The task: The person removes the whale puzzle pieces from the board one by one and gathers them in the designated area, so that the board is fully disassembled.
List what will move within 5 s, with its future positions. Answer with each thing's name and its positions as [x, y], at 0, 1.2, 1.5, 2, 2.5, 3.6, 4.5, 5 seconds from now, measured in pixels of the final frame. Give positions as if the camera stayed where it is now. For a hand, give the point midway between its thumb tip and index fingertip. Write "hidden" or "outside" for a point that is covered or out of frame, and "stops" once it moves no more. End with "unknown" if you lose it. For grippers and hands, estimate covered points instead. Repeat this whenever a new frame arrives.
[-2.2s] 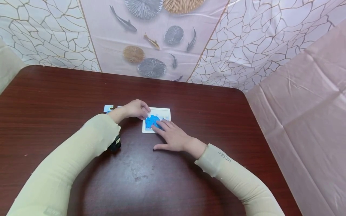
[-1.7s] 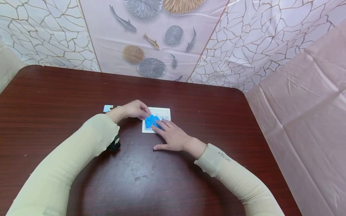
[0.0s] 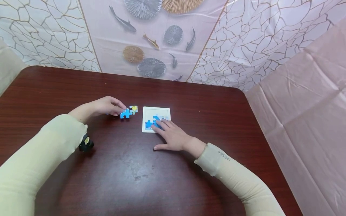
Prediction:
blue whale-head puzzle piece: [126, 113] [109, 118] stops
left hand: [129, 110] [112, 113] [111, 114] [110, 113] [112, 113] [111, 108] [151, 109] [155, 112]

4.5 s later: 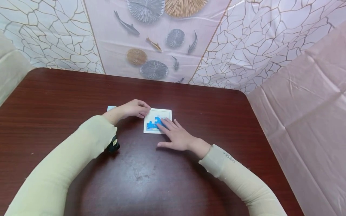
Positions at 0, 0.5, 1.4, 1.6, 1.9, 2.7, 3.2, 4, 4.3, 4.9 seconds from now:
blue cross-shaped whale-body puzzle piece: [158, 120] [158, 120] [158, 120] [158, 120] [159, 120] [158, 120] [159, 119] [148, 116] [143, 115] [132, 117]
left hand: [154, 110] [157, 113] [161, 114] [161, 114] [162, 114] [162, 115] [162, 114] [151, 110] [146, 109] [136, 110]

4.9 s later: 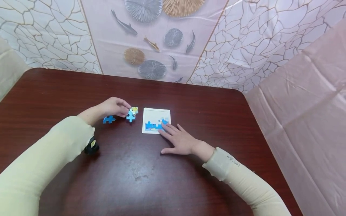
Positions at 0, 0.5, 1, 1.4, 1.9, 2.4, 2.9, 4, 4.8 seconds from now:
blue cross-shaped whale-body puzzle piece: [130, 117] [124, 117] stops
left hand: [134, 110] [128, 111] [126, 112] [126, 113] [126, 114] [126, 112] [137, 111] [161, 116] [164, 117]

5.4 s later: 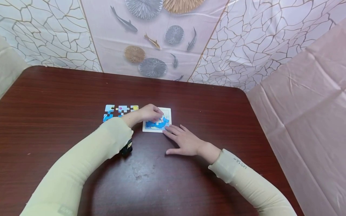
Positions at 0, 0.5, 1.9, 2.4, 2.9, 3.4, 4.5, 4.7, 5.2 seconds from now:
blue and white whale-tail puzzle piece: [165, 119] [165, 120] [155, 112] [147, 111] [138, 113] [136, 116] stops
left hand: [166, 116] [166, 117] [155, 109] [147, 109] [139, 110] [136, 113] [138, 111] [140, 111] [149, 113]

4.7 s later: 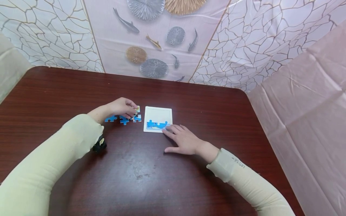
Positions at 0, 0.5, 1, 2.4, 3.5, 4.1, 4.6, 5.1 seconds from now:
blue whale-chin corner puzzle piece: [150, 125] [150, 125] [150, 125] [150, 125] [151, 125] [150, 124] [142, 122] [133, 121]
left hand: [142, 111] [150, 113] [155, 116] [156, 116] [154, 121] [153, 120] [145, 118] [136, 118]

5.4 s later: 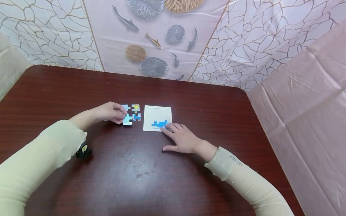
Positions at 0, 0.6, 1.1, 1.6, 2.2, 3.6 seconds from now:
blue whale-chin corner puzzle piece: [128, 121] [116, 123] [108, 127] [108, 127] [109, 128] hidden
left hand: [130, 116] [119, 119] [112, 122] [111, 122] [120, 116] [157, 121]

